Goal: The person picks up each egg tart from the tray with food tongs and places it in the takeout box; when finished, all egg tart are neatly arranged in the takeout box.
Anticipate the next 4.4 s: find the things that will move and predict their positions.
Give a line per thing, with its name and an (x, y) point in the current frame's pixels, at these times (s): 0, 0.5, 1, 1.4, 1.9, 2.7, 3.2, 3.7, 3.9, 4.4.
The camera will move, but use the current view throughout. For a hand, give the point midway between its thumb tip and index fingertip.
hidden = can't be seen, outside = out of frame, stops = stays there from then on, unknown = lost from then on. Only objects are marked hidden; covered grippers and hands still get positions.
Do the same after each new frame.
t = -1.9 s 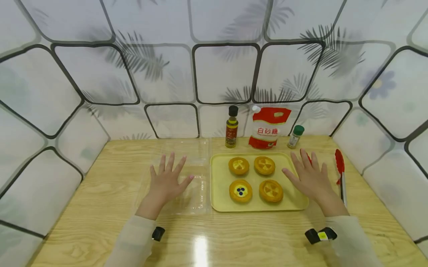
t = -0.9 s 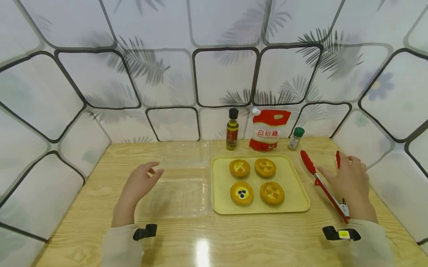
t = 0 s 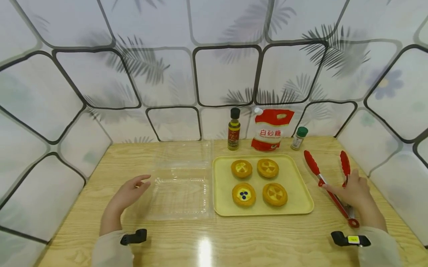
red-tipped metal food tongs: (334, 188) (334, 188) (330, 186) (331, 181) (327, 170) (292, 165) (279, 166) (272, 166) (271, 166) (268, 166)
right hand: (337, 180) (334, 182) (332, 184) (334, 179) (335, 167) (305, 173) (283, 169) (273, 168) (271, 169) (268, 169)

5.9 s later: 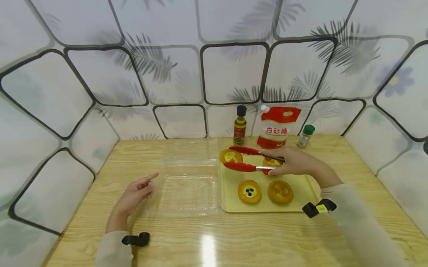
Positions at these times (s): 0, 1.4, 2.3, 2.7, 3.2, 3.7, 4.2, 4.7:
red-tipped metal food tongs: (265, 162) (204, 178) (202, 179) (203, 178) (213, 173) (242, 166) (276, 167) (299, 168)
egg tart with yellow fruit pieces: (231, 157) (176, 179) stops
right hand: (263, 163) (204, 177) (201, 179) (203, 178) (215, 173) (245, 166) (279, 168) (303, 168)

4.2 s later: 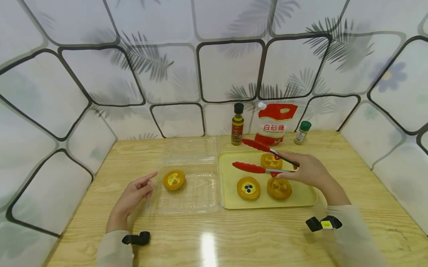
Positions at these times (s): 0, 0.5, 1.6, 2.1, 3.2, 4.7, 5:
red-tipped metal food tongs: (274, 164) (296, 164) (301, 167) (301, 168) (285, 161) (224, 172) (221, 174)
egg tart with orange fruit pieces: (272, 162) (272, 162) (272, 162) (271, 161) (254, 155) (198, 174) (197, 176)
right hand: (277, 164) (300, 164) (304, 169) (303, 169) (290, 163) (228, 173) (224, 175)

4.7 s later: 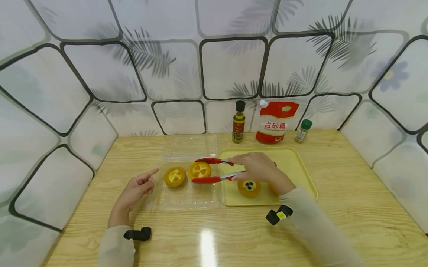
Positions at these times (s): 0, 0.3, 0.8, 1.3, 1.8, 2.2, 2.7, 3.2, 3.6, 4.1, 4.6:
red-tipped metal food tongs: (225, 170) (222, 172) (222, 173) (226, 171) (241, 170) (261, 173) (278, 181) (281, 186) (279, 187) (280, 188) (279, 183)
right hand: (229, 170) (226, 172) (224, 173) (230, 171) (246, 170) (266, 174) (283, 184) (287, 189) (285, 189) (285, 189) (285, 185)

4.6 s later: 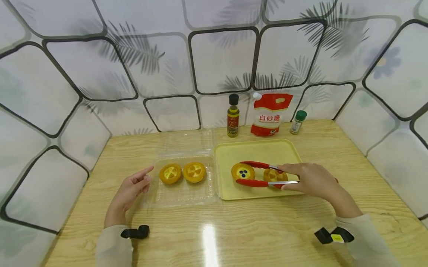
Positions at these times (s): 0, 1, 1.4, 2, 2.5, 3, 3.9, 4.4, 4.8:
red-tipped metal food tongs: (274, 176) (235, 174) (217, 178) (200, 181) (198, 182) (198, 181) (203, 177) (215, 173) (233, 171)
egg tart with blueberries: (243, 174) (203, 175) (186, 183) (171, 189) (170, 190) (170, 191) (173, 193) stops
right hand: (280, 178) (241, 175) (222, 178) (204, 181) (202, 182) (203, 180) (207, 176) (219, 173) (237, 171)

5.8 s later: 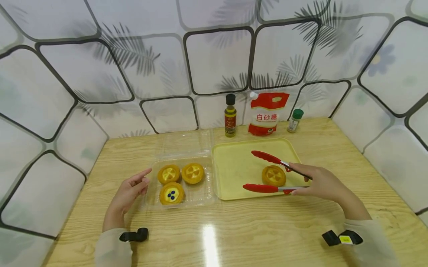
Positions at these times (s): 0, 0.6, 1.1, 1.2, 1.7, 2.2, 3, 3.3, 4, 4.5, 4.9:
red-tipped metal food tongs: (284, 177) (296, 182) (298, 184) (298, 184) (300, 184) (300, 182) (276, 176) (262, 178) (233, 183) (225, 181) (224, 181)
egg tart with orange fruit pieces: (274, 177) (274, 177) (274, 177) (274, 177) (273, 176) (273, 175) (246, 170) (232, 175) (204, 185) (199, 187) (198, 188)
right hand: (289, 178) (301, 183) (303, 186) (303, 186) (305, 187) (305, 186) (282, 180) (269, 181) (240, 183) (230, 182) (229, 182)

